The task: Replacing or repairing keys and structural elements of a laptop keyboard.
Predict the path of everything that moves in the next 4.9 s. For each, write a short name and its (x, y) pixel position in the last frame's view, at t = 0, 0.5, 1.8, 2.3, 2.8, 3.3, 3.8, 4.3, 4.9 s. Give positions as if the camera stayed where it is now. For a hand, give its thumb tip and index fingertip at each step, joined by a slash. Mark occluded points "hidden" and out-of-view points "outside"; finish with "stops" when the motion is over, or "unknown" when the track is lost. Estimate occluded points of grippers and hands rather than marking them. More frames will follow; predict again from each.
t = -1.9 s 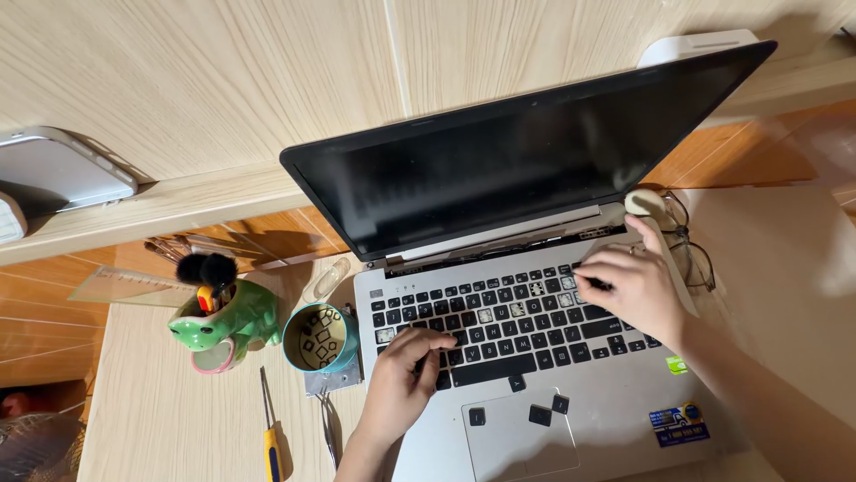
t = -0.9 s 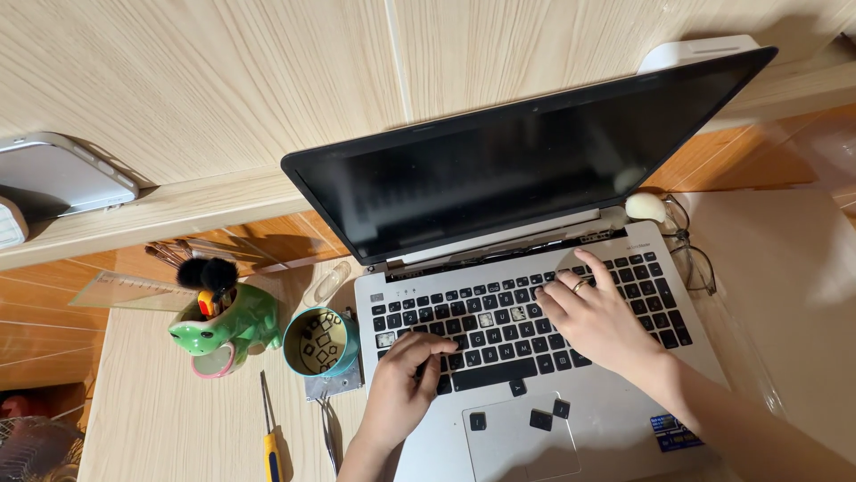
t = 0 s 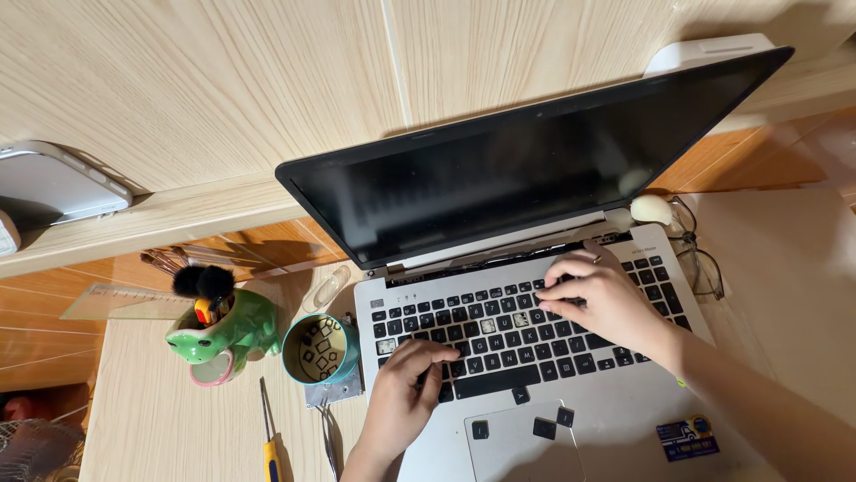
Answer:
right hand: (545, 309)/(545, 301) (541, 304)/(536, 293) (569, 319)/(536, 302) (551, 306)/(549, 295) (552, 293)/(551, 286) (548, 295)/(552, 287) (559, 306)/(547, 293) (552, 314)/(545, 301) (546, 306)/(549, 295)

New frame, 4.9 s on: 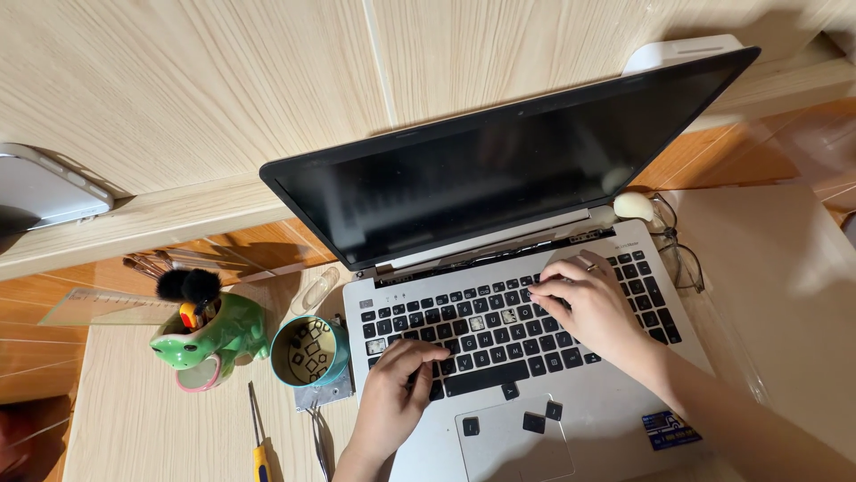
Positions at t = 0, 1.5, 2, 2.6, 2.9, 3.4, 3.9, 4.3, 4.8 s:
right hand: (534, 304)/(536, 293) (543, 338)/(541, 325) (550, 329)/(536, 315) (532, 297)/(525, 286) (531, 295)/(528, 291) (550, 314)/(530, 292) (546, 322)/(537, 310) (554, 322)/(537, 305) (560, 304)/(537, 289)

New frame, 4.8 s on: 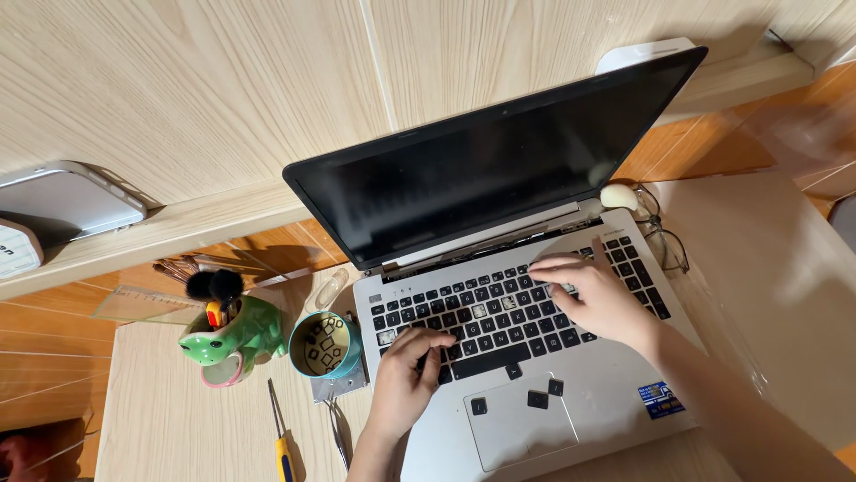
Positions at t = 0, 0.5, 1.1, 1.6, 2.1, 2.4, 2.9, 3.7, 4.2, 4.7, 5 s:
small square black keycap: (526, 281) (526, 280) (525, 279) (527, 279) (537, 267) (551, 303) (553, 442) (453, 412) (455, 409) (529, 363) (555, 383)
left hand: (434, 353)/(449, 340) (434, 354)/(450, 341) (435, 351)/(450, 340) (436, 351)/(452, 338) (437, 351)/(452, 339) (436, 352)/(449, 338) (540, 461)/(542, 444) (449, 412)/(450, 411) (447, 411)/(448, 404) (526, 371)/(526, 365) (548, 389)/(551, 388)
right hand: (553, 290)/(532, 278) (523, 338)/(524, 277) (531, 286)/(530, 279) (529, 288)/(527, 278) (535, 272)/(536, 266) (568, 300)/(559, 300) (572, 439)/(580, 452) (562, 302)/(523, 275) (561, 299)/(520, 275) (555, 362)/(548, 370) (571, 390)/(574, 395)

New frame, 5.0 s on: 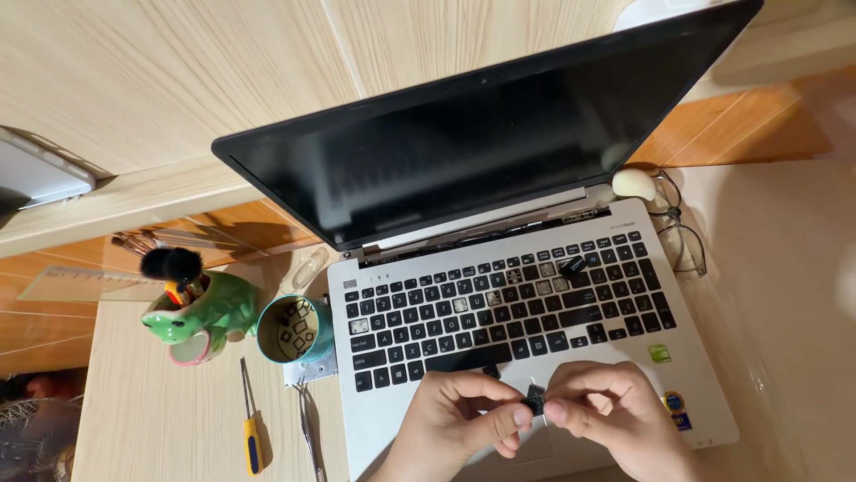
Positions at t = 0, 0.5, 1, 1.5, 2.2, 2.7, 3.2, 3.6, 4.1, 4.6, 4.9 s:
white digital clock: (670, 11) (670, 11) (670, 11) (670, 11) (670, 11) (670, 11) (670, 11) (670, 11) (670, 11) (670, 11) (689, 37)
small square black keycap: (532, 404) (540, 418) (530, 428) (524, 363) (522, 274) (522, 278) (514, 280) (520, 288) (530, 285) (541, 281) (541, 281)
left hand: (521, 414)/(526, 412) (506, 421)/(522, 400) (510, 416)/(533, 410) (512, 355)/(519, 342) (510, 273)/(511, 268) (508, 279)/(512, 276) (482, 295)/(502, 273) (499, 315)/(510, 280) (482, 304)/(504, 281) (400, 173)/(399, 127) (372, 227)/(378, 196)
right hand: (552, 412)/(555, 417) (554, 424)/(562, 413) (543, 440)/(553, 423) (553, 386)/(547, 367) (545, 298)/(535, 283) (540, 307)/(524, 282) (549, 313)/(530, 282) (553, 316)/(528, 288) (532, 304)/(524, 286) (740, 95)/(753, 83) (709, 82)/(710, 22)

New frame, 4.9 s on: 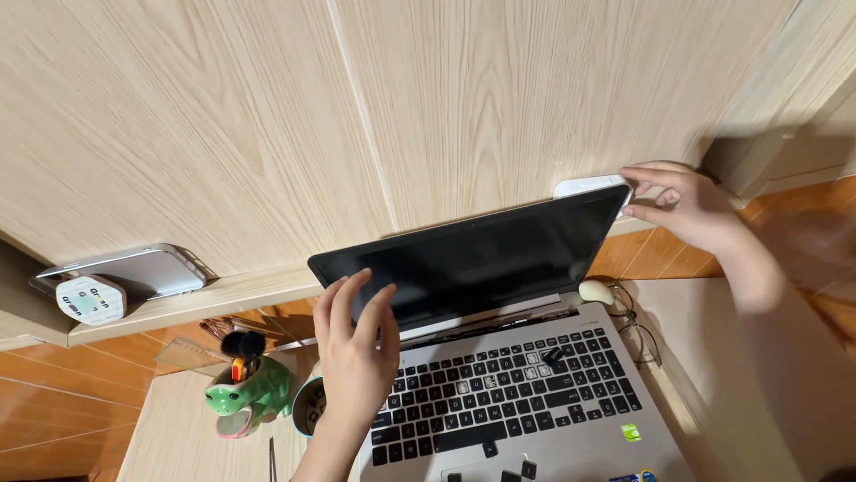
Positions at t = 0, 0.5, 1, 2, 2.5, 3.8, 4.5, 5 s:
white digital clock: (595, 191) (624, 188) (636, 187) (649, 181) stops
wide black keycap: (552, 356) (552, 356) (552, 356) (552, 356) (552, 356) (544, 444) (555, 475) (604, 467)
left hand: (383, 312)/(389, 289) (390, 325)/(395, 301) (404, 338)/(414, 312) (488, 395)/(494, 359) (438, 408)/(465, 356) (513, 473)/(512, 445) (528, 450)/(533, 450) (529, 366)/(531, 363)
right hand: (629, 212)/(622, 174) (653, 191)/(651, 164) (664, 189)/(665, 161) (536, 405)/(511, 375) (579, 351)/(571, 331) (560, 451)/(557, 434) outside/(560, 472) (617, 471)/(611, 456)

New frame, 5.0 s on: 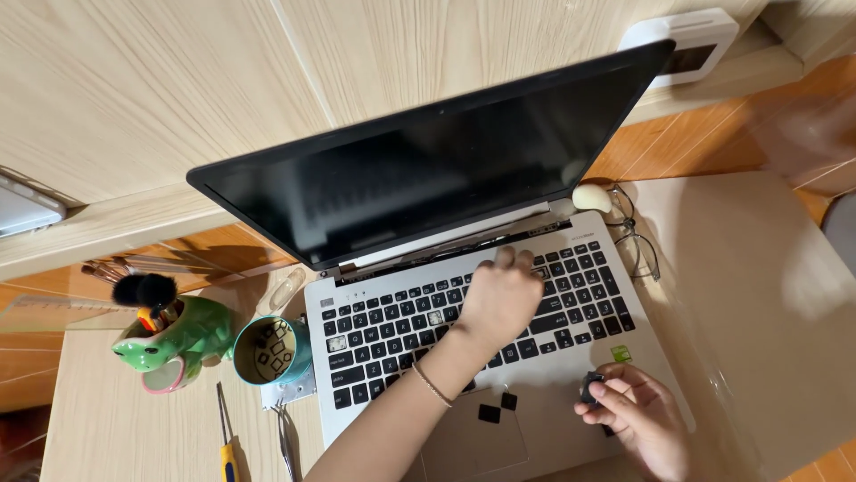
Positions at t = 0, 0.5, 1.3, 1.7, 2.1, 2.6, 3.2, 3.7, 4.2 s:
wide black keycap: (591, 388) (605, 388) (612, 388) (610, 387) (599, 377) (509, 413) (415, 443) (386, 424) (386, 430)
thin metal key stabilizer wire: hidden hidden hidden hidden (545, 255) (474, 464) (398, 461) (399, 412) (415, 400)
left hand: (517, 296)/(519, 291) (520, 278)/(526, 278) (529, 269)/(526, 275) (533, 268)/(535, 277) (544, 262)/(547, 260) (455, 470)/(455, 459) (369, 468)/(375, 453) (278, 407)/(253, 382) (281, 392)/(198, 343)
right hand: (605, 392)/(599, 377) (619, 386)/(609, 378) (625, 388)/(615, 380) (624, 385)/(615, 380) (614, 379)/(604, 368) (524, 416)/(524, 407) (408, 442)/(405, 432) (406, 419)/(408, 421) (422, 399)/(421, 399)

